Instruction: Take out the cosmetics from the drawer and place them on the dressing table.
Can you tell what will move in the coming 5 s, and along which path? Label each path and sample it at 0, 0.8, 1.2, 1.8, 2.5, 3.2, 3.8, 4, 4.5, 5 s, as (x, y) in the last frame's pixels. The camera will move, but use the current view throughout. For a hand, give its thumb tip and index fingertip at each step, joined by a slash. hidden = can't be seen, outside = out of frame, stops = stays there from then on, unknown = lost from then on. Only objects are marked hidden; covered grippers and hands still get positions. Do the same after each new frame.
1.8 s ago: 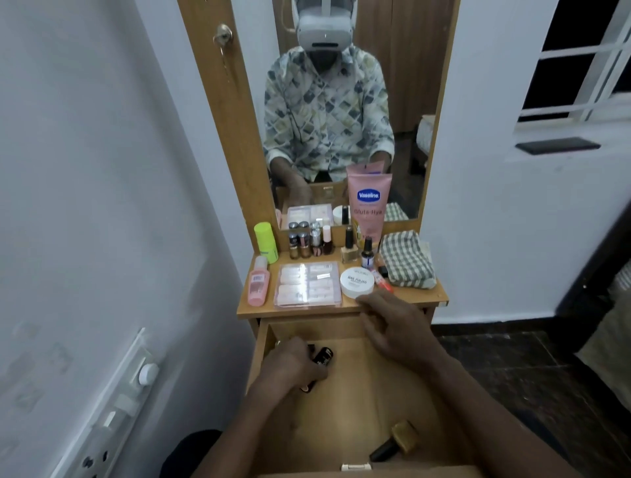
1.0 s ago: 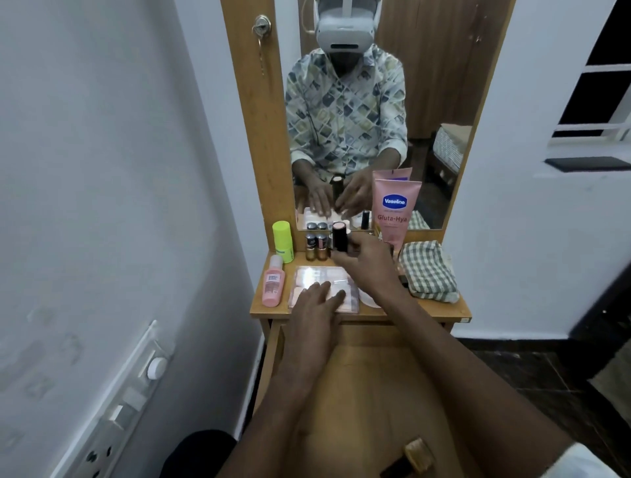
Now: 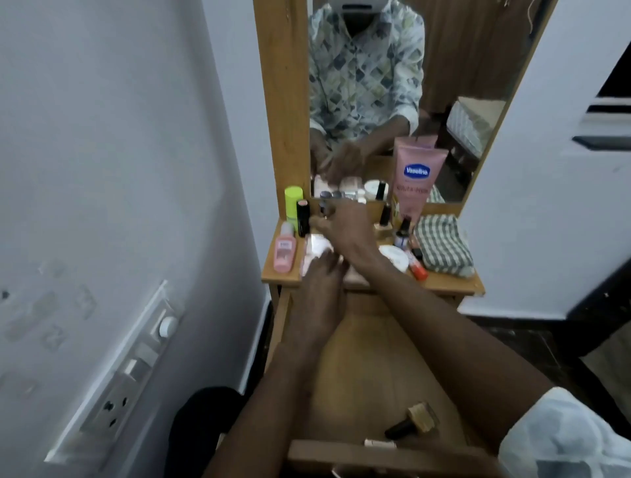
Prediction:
green nail polish bottle: hidden hidden (362, 309) (334, 225) (326, 229) stops
yellow nail polish bottle: (414, 421) (414, 421) (414, 421) (417, 428) (422, 436) (381, 325) (384, 319) (380, 262) (345, 228) (346, 227)
left hand: (336, 286)/(345, 259) (323, 329)/(324, 328) (357, 315)/(360, 308) (337, 310)/(344, 284) (423, 427)/(412, 400) (371, 317)/(375, 319) (382, 340)/(382, 318) (361, 346)/(367, 330) (356, 348)/(352, 334) (341, 336)/(347, 328)
right hand: (318, 221)/(326, 227) (332, 333)/(324, 330) (367, 288)/(369, 286) (331, 216)/(342, 221) (372, 293)/(380, 299) (391, 331)/(377, 309) (390, 303)/(390, 290) (380, 245)/(379, 233) (349, 217)/(347, 210) (371, 210)/(368, 205)

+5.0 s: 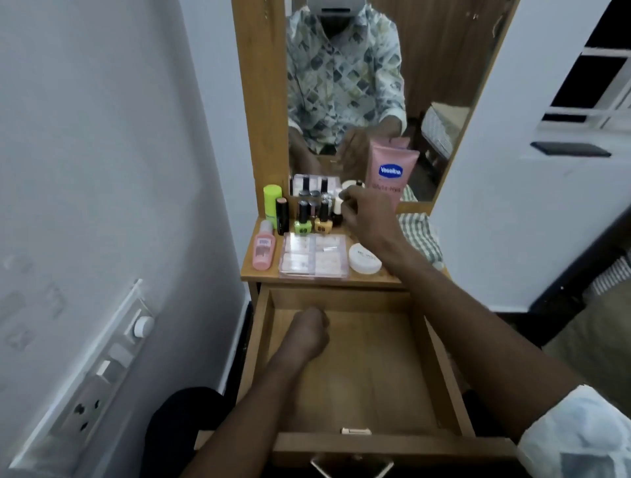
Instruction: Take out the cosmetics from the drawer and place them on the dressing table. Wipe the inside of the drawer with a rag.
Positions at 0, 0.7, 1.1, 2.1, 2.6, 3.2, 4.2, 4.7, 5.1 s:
green and white checked rag: (421, 238) (412, 241) (419, 245) (366, 354) (377, 374) (357, 333) (285, 406) (291, 409) (312, 329)
left hand: (320, 328)/(326, 321) (313, 330)/(322, 326) (312, 328)/(320, 326) (358, 322)/(348, 321) (309, 319)/(311, 327) (282, 321)/(287, 328) (255, 326)/(258, 315) (253, 329)/(256, 317) (257, 327)/(266, 318)
right hand: (348, 205)/(345, 200) (417, 241)/(430, 235) (419, 250)/(443, 249) (360, 337)/(354, 335) (369, 363)/(361, 352) (354, 342)/(346, 323) (290, 392)/(271, 389) (300, 420)/(282, 402) (324, 327)/(307, 314)

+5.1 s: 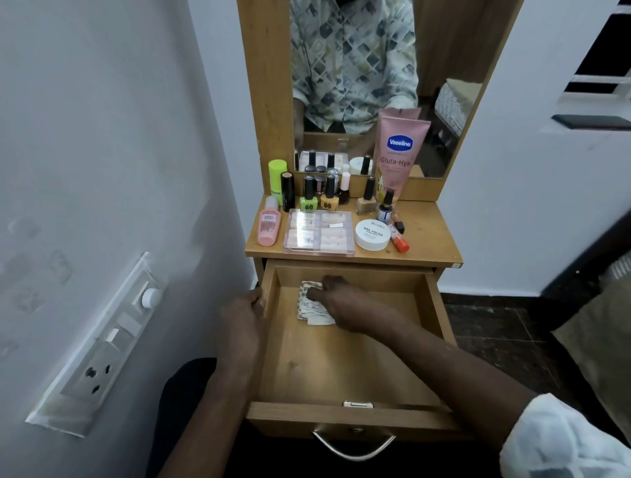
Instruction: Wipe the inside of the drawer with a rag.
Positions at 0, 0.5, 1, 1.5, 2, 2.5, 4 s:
green and white checked rag: (317, 304) (336, 329) (358, 371) (375, 384) (389, 352) (396, 311) (349, 348)
left hand: (262, 299)/(271, 292) (257, 302)/(263, 292) (257, 301)/(265, 298) (258, 301)/(258, 291) (261, 302)/(264, 295) (260, 301)/(264, 292) (261, 299)/(279, 307)
right hand: (329, 302)/(312, 289) (345, 323)/(328, 308) (366, 368)/(346, 355) (396, 389)/(376, 380) (398, 355)/(381, 343) (388, 327)/(387, 307) (347, 343)/(346, 321)

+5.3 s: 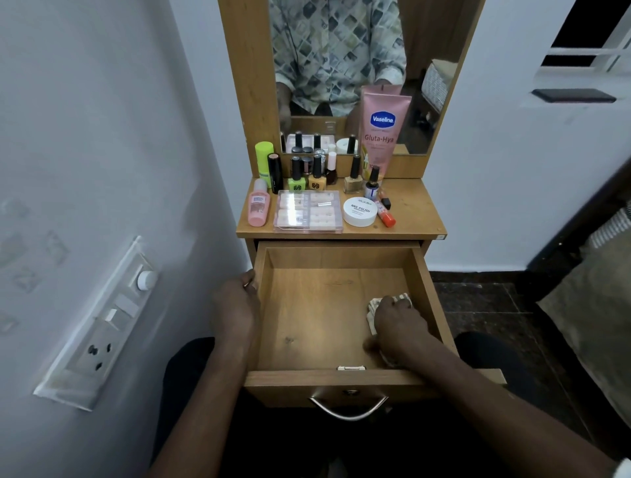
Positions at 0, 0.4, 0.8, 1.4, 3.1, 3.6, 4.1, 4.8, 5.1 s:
green and white checked rag: (386, 317) (369, 345) (285, 356) (287, 357) hidden hidden (388, 304) (376, 257) (292, 256)
right hand: (373, 329)/(382, 306) (357, 344)/(348, 340) (260, 335)/(266, 358) (268, 336)/(263, 347) unknown

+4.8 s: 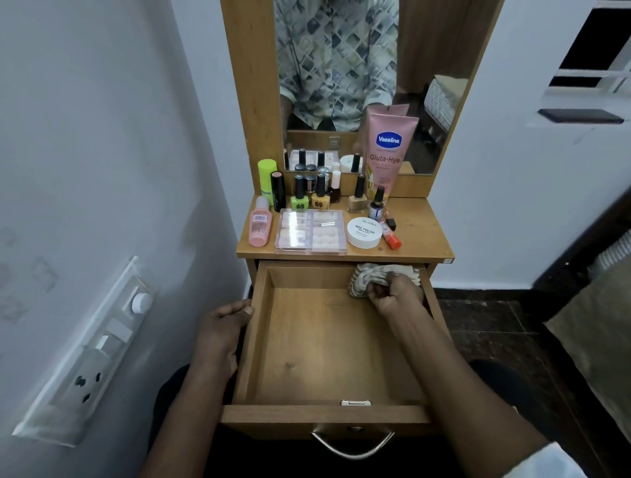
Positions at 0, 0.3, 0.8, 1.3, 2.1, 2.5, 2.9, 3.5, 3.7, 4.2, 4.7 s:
green and white checked rag: (380, 279) (293, 277) (351, 280) (381, 280) (293, 327) (274, 308) (262, 360) (263, 361) (271, 312) (266, 362) (286, 358)
right hand: (379, 275)/(381, 269) (290, 282)/(292, 273) (337, 281)/(341, 274) (384, 274)/(382, 275) (287, 322)/(288, 319) (282, 297)/(266, 296) (266, 381)/(253, 375) (253, 365)/(248, 357) (267, 302)/(258, 301) (253, 366)/(260, 355) (279, 354)/(276, 347)

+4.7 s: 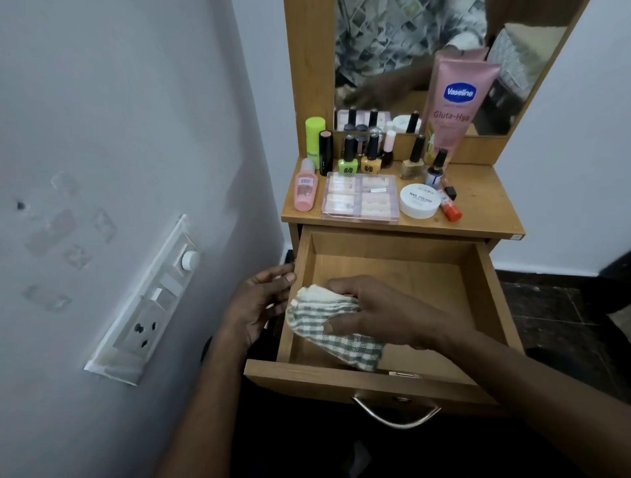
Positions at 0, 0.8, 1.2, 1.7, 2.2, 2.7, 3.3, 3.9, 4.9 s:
green and white checked rag: (332, 327) (333, 351) (450, 362) (345, 307) (294, 277) (301, 241) (438, 246) (433, 272) (473, 258)
left hand: (297, 280)/(295, 271) (293, 279)/(295, 260) (289, 279)/(291, 261) (299, 278)/(302, 268) (285, 280)/(298, 275) (304, 284)/(300, 260) (305, 285)/(300, 263) (465, 264)/(446, 267) (467, 258)/(472, 246)
right hand: (326, 323)/(322, 315) (334, 355)/(314, 336) (463, 369)/(437, 349) (340, 312)/(325, 296) (318, 288)/(297, 269) (332, 263)/(332, 240) (448, 258)/(451, 246) (437, 289)/(427, 267) (523, 315)/(511, 310)

